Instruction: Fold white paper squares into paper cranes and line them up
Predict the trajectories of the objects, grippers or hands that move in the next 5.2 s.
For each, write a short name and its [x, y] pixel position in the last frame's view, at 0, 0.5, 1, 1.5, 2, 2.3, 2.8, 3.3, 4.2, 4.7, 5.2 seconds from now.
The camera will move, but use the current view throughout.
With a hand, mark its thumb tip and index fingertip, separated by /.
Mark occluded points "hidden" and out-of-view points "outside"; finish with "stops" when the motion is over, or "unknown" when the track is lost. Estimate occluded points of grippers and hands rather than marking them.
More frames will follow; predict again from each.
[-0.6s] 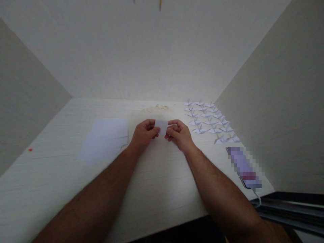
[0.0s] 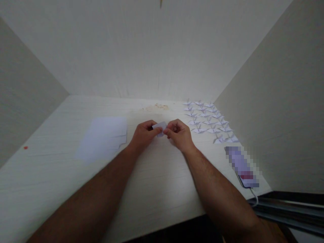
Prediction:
small folded white paper: [160, 128] [162, 129] [162, 133] [164, 134] [164, 134] [164, 135] [162, 129] [162, 131] [159, 128] [158, 127] [161, 129]
left hand: [162, 128]/[159, 130] [163, 131]/[160, 131] [164, 134]/[161, 134] [165, 136]/[162, 136] [166, 135]/[162, 136] [166, 135]/[162, 136] [163, 131]/[161, 131] [164, 131]/[162, 133] [163, 126]/[159, 128] [163, 125]/[159, 128] [164, 128]/[161, 130]
right hand: [163, 129]/[168, 127] [170, 129]/[166, 131] [167, 134]/[167, 133] [166, 132]/[167, 132] [165, 132]/[168, 131] [165, 131]/[168, 130] [162, 131]/[167, 134] [162, 133]/[169, 136] [163, 131]/[165, 135] [164, 131]/[165, 134] [163, 133]/[168, 137]

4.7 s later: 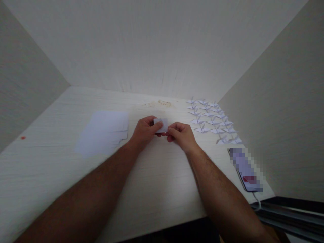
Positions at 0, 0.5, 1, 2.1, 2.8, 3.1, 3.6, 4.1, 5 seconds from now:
small folded white paper: [161, 125] [164, 127] [165, 129] [166, 132] [167, 133] [167, 128] [165, 124] [163, 123] [166, 131]
left hand: [166, 123]/[162, 126] [167, 126]/[163, 128] [169, 130]/[163, 132] [170, 132]/[164, 135] [171, 134]/[164, 136] [171, 132]/[167, 131] [166, 127]/[162, 127] [164, 125]/[160, 126] [165, 126]/[166, 120]
right hand: [167, 129]/[168, 132] [165, 130]/[171, 135] [166, 129]/[174, 135] [168, 129]/[170, 131] [169, 126]/[170, 128] [170, 123]/[172, 125] [164, 127]/[167, 128] [162, 127]/[168, 134] [169, 127]/[168, 125]

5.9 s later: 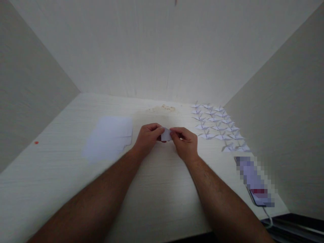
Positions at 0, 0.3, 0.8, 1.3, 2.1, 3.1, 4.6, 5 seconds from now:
right hand: [172, 133]/[169, 131] [174, 133]/[169, 133] [174, 135]/[169, 134] [173, 134]/[170, 132] [172, 137]/[168, 136] [171, 132]/[171, 134] [169, 134]/[171, 139] [169, 135]/[172, 140]

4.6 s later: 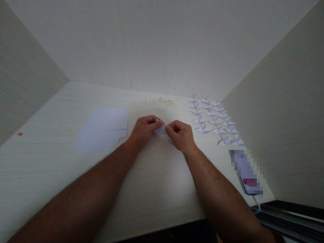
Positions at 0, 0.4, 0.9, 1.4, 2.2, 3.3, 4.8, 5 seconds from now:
small folded white paper: [161, 129] [161, 129] [161, 130] [167, 133] [166, 125] [164, 125] stops
left hand: [164, 123]/[162, 125] [163, 122]/[162, 126] [164, 122]/[162, 127] [167, 129]/[163, 131] [166, 126]/[161, 124] [165, 127]/[162, 123] [167, 125]/[161, 128] [165, 124]/[160, 126]
right hand: [166, 127]/[168, 132] [166, 128]/[169, 133] [164, 127]/[168, 133] [168, 125]/[170, 127] [168, 127]/[168, 127] [167, 125]/[169, 120] [167, 125]/[168, 129] [167, 126]/[167, 129]

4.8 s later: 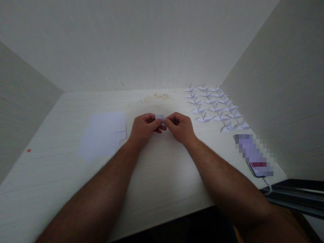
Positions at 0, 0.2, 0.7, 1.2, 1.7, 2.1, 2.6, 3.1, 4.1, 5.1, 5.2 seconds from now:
right hand: [164, 120]/[166, 124] [164, 121]/[165, 124] [163, 122]/[165, 125] [163, 121]/[166, 124] [163, 121]/[166, 126] [162, 122]/[164, 128] [162, 125]/[167, 133] [162, 125]/[171, 133] [161, 126]/[166, 134] [160, 123]/[162, 132] [160, 123]/[161, 132]

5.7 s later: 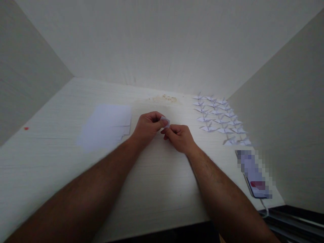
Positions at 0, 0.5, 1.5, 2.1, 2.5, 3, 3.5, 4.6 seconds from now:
small folded white paper: [166, 123] [169, 128] [171, 128] [171, 127] [171, 124] [170, 125] [170, 126] [168, 132]
right hand: [165, 130]/[164, 137] [171, 125]/[173, 136] [172, 126]/[173, 123] [175, 125]/[174, 125] [174, 123]/[175, 120] [172, 121]/[172, 122] [172, 122]/[172, 124] [169, 124]/[172, 136]

